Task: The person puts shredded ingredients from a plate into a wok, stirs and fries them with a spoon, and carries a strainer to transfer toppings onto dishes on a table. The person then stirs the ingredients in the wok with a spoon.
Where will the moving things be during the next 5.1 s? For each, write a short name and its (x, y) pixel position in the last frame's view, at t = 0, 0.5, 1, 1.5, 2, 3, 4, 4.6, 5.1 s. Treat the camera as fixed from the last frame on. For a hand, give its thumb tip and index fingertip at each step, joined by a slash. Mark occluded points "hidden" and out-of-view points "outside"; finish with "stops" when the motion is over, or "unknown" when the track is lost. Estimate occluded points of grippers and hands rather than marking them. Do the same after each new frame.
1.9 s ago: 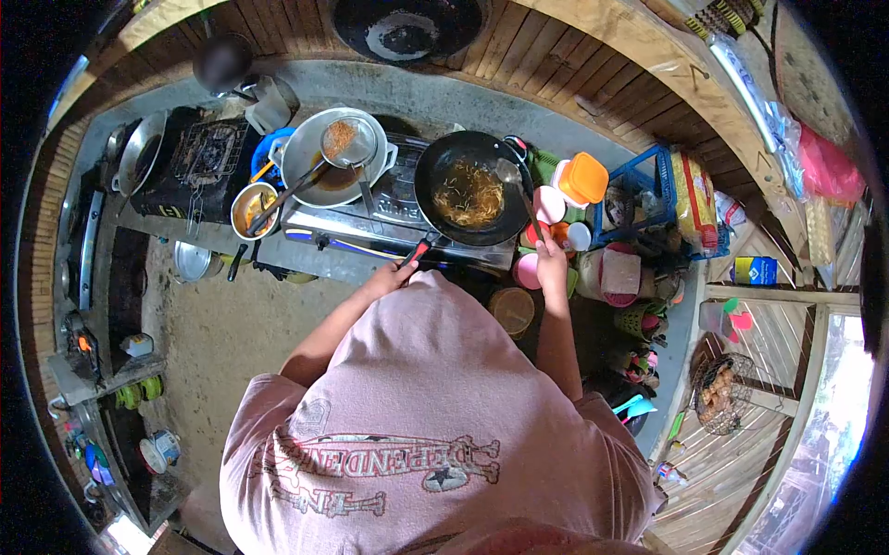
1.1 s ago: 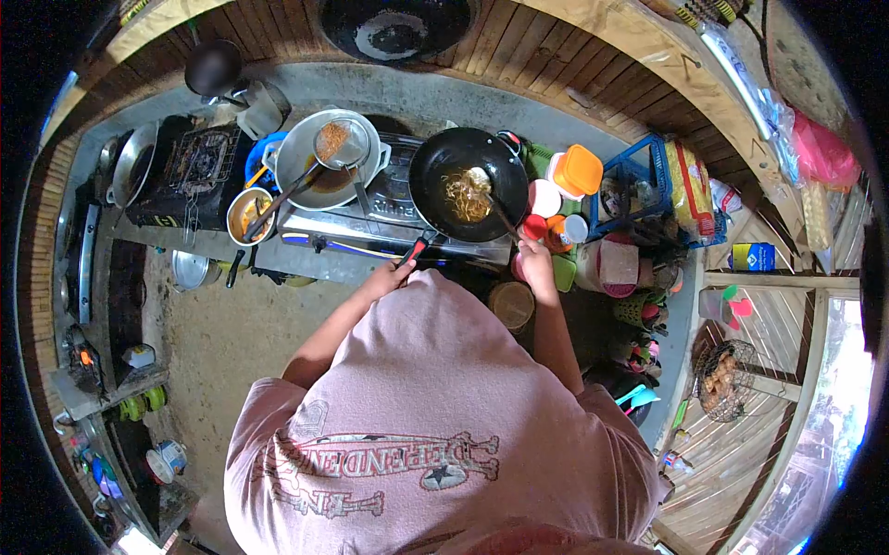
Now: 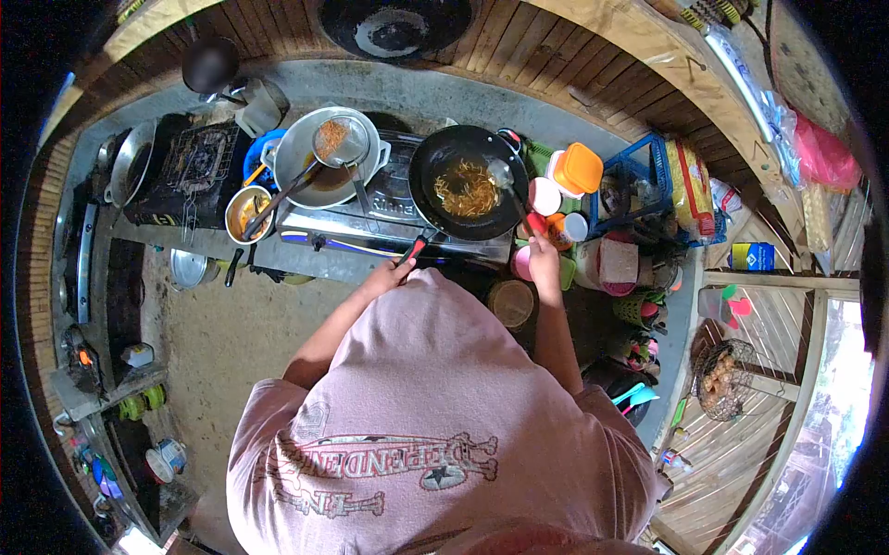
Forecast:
right hand: (532, 234)/(537, 223) (536, 232)/(539, 218) (533, 235)/(534, 219) (528, 238)/(526, 228) (526, 239)/(520, 231) (538, 232)/(539, 225) (538, 237)/(541, 223) (541, 234)/(542, 222) (529, 243)/(527, 231)

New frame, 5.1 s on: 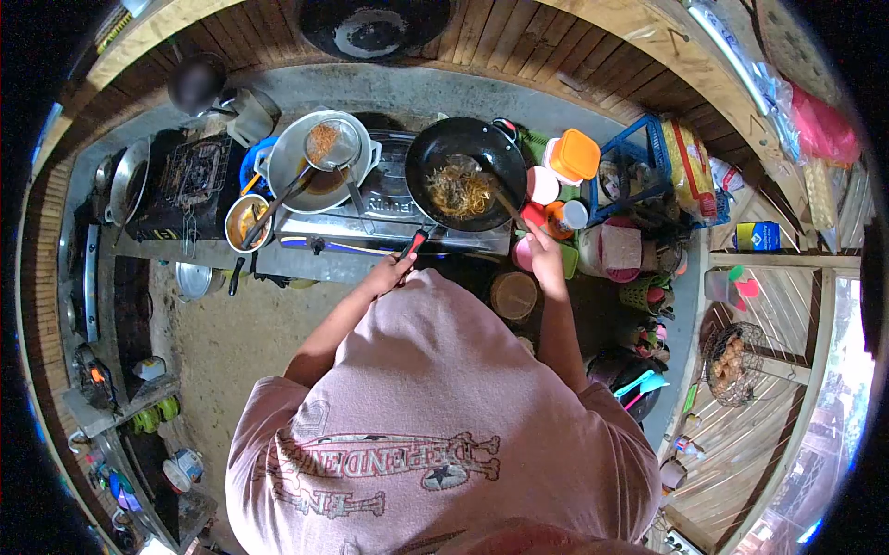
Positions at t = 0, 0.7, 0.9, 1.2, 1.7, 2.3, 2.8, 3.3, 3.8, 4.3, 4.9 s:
long-handled metal cooking spoon: (501, 196) (517, 189) (510, 197) (506, 197) (499, 199) (502, 197) (499, 205) (505, 189) (505, 170) (508, 215) (511, 208)
right hand: (526, 234)/(524, 222) (538, 228)/(538, 215) (530, 229)/(532, 218) (526, 229)/(527, 217) (526, 230)/(525, 222) (530, 229)/(526, 224) (529, 234)/(525, 231) (529, 222)/(525, 216) (527, 198)/(528, 189) (548, 232)/(539, 219) (550, 232)/(541, 217)

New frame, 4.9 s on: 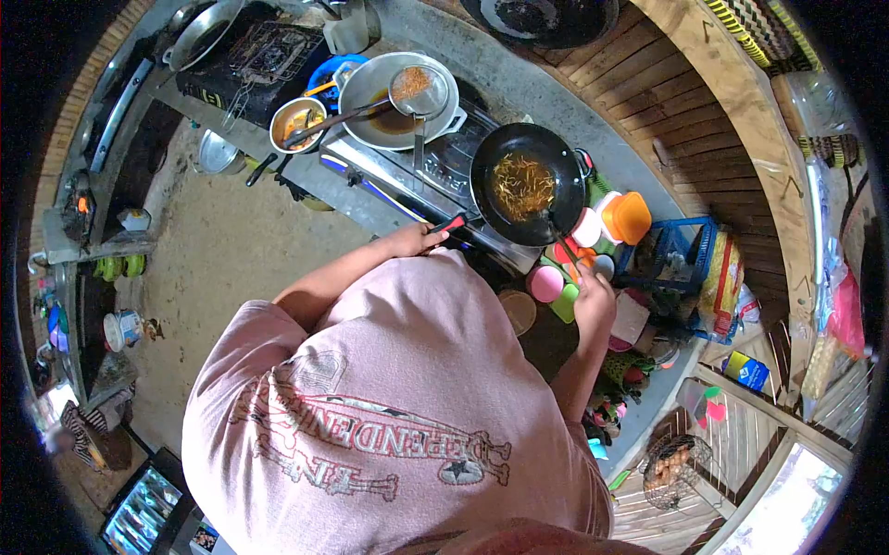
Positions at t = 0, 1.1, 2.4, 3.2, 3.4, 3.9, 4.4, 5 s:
long-handled metal cooking spoon: (558, 237) (569, 231) (530, 229) (530, 229) (530, 229) (530, 229) (530, 229) hidden
metal mesh strainer: (420, 96) (420, 96) (420, 96) (428, 89) (430, 89) (461, 199) (407, 404) (350, 503)
left hand: (448, 231)/(433, 245) (447, 236)/(434, 245) (393, 192)/(397, 200) (388, 175)/(390, 182) (398, 174)/(399, 184) (410, 288)/(408, 292) (330, 440)/(322, 435) (282, 493)/(277, 483)
right hand: (584, 277)/(584, 260) (589, 275)/(592, 264) (458, 201)/(469, 187) (421, 156)/(410, 162) (424, 170)/(411, 177) (419, 300)/(403, 299) (329, 446)/(318, 437) (279, 499)/(274, 492)

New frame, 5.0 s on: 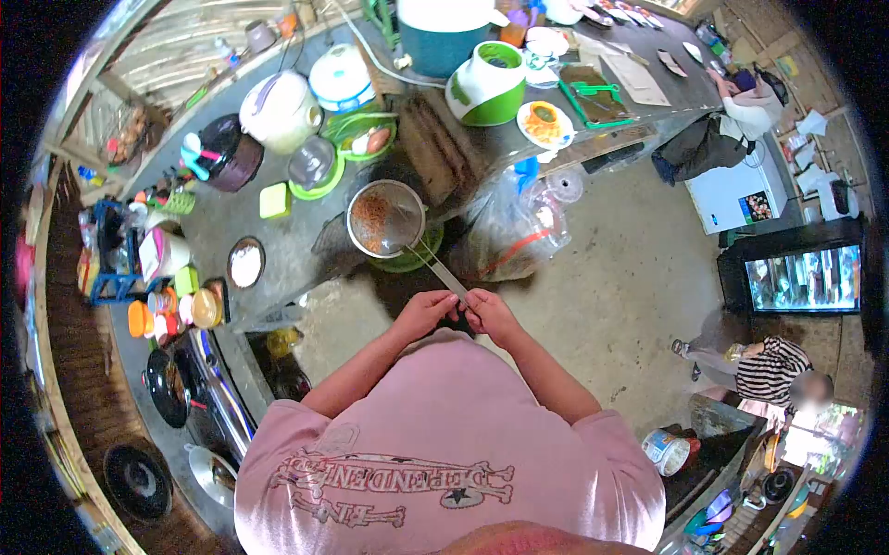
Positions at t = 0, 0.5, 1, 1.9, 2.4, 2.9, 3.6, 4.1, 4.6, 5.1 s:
metal mesh strainer: (389, 222) (495, 158) (577, 150) (672, 120) (691, 75) (686, 49) stops
left hand: (454, 295)/(456, 307) (552, 236)/(548, 250) (621, 218)/(615, 227) (698, 172)/(693, 176) (695, 107)/(692, 111) (680, 79)/(670, 76) (674, 71)/(664, 70) stops
right hand: (468, 290)/(465, 305) (565, 236)/(559, 249) (626, 221)/(623, 228) (709, 170)/(709, 176) (720, 113)/(720, 120) (708, 81)/(707, 86) (708, 74)/(707, 75) stops

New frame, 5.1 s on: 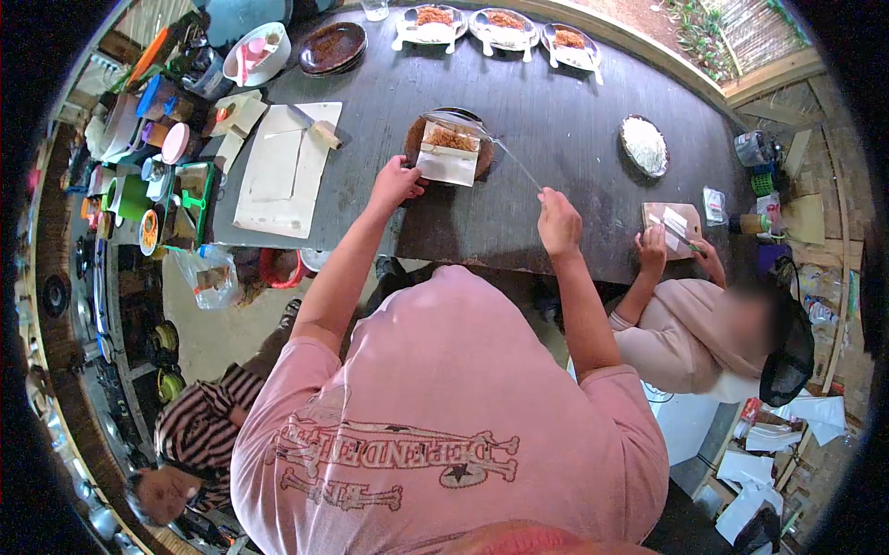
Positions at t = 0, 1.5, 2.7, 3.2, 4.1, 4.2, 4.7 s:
metal mesh strainer: (463, 123) (467, 124) (387, 107) (402, 115) (366, 134) (329, 152) (194, 299)
left hand: (418, 167)/(410, 158) (421, 166)/(411, 158) (416, 186)/(430, 202) (419, 203)/(429, 223) (384, 224)/(394, 243) (355, 240)/(368, 258) (250, 353)/(262, 357)
right hand: (543, 195)/(545, 189) (547, 193)/(549, 187) (485, 194)/(478, 199) (500, 167)/(503, 159) (497, 174)/(501, 173) (487, 194)/(491, 193) (246, 282)/(239, 278)

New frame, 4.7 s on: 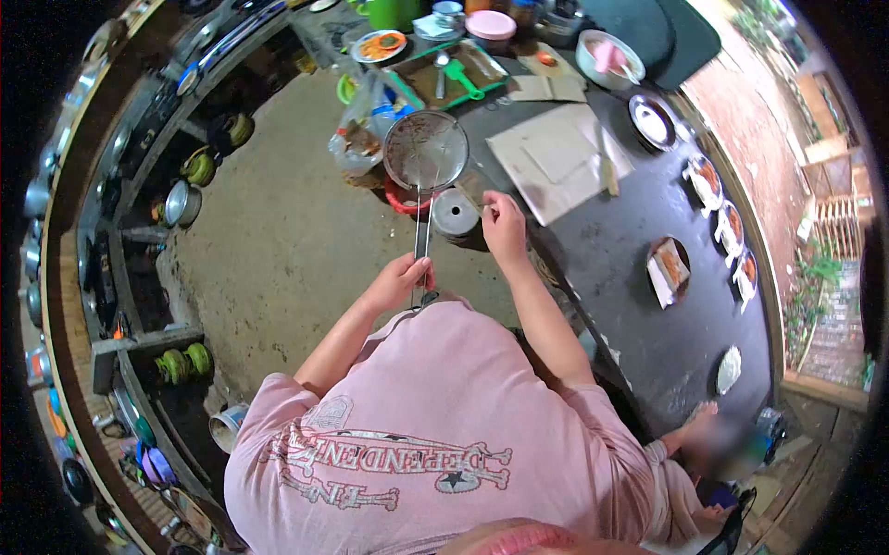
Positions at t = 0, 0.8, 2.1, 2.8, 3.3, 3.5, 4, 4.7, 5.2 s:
metal mesh strainer: (426, 155) (285, 123) (204, 79) (207, 46) (203, 29) stops
left hand: (427, 257)/(430, 271) (307, 159)/(321, 154) (206, 93)/(211, 94) (211, 49)/(215, 49) (205, 30)/(208, 29) (207, 31)/(210, 31) (210, 29)/(213, 29) (208, 31)/(206, 36) (243, 9)/(241, 16)
right hand: (489, 204)/(489, 195) (326, 162)/(327, 173) (208, 98)/(207, 100) (215, 53)/(214, 54) (208, 32)/(207, 34) (209, 30)/(208, 32) (209, 26)/(213, 29) outside outside

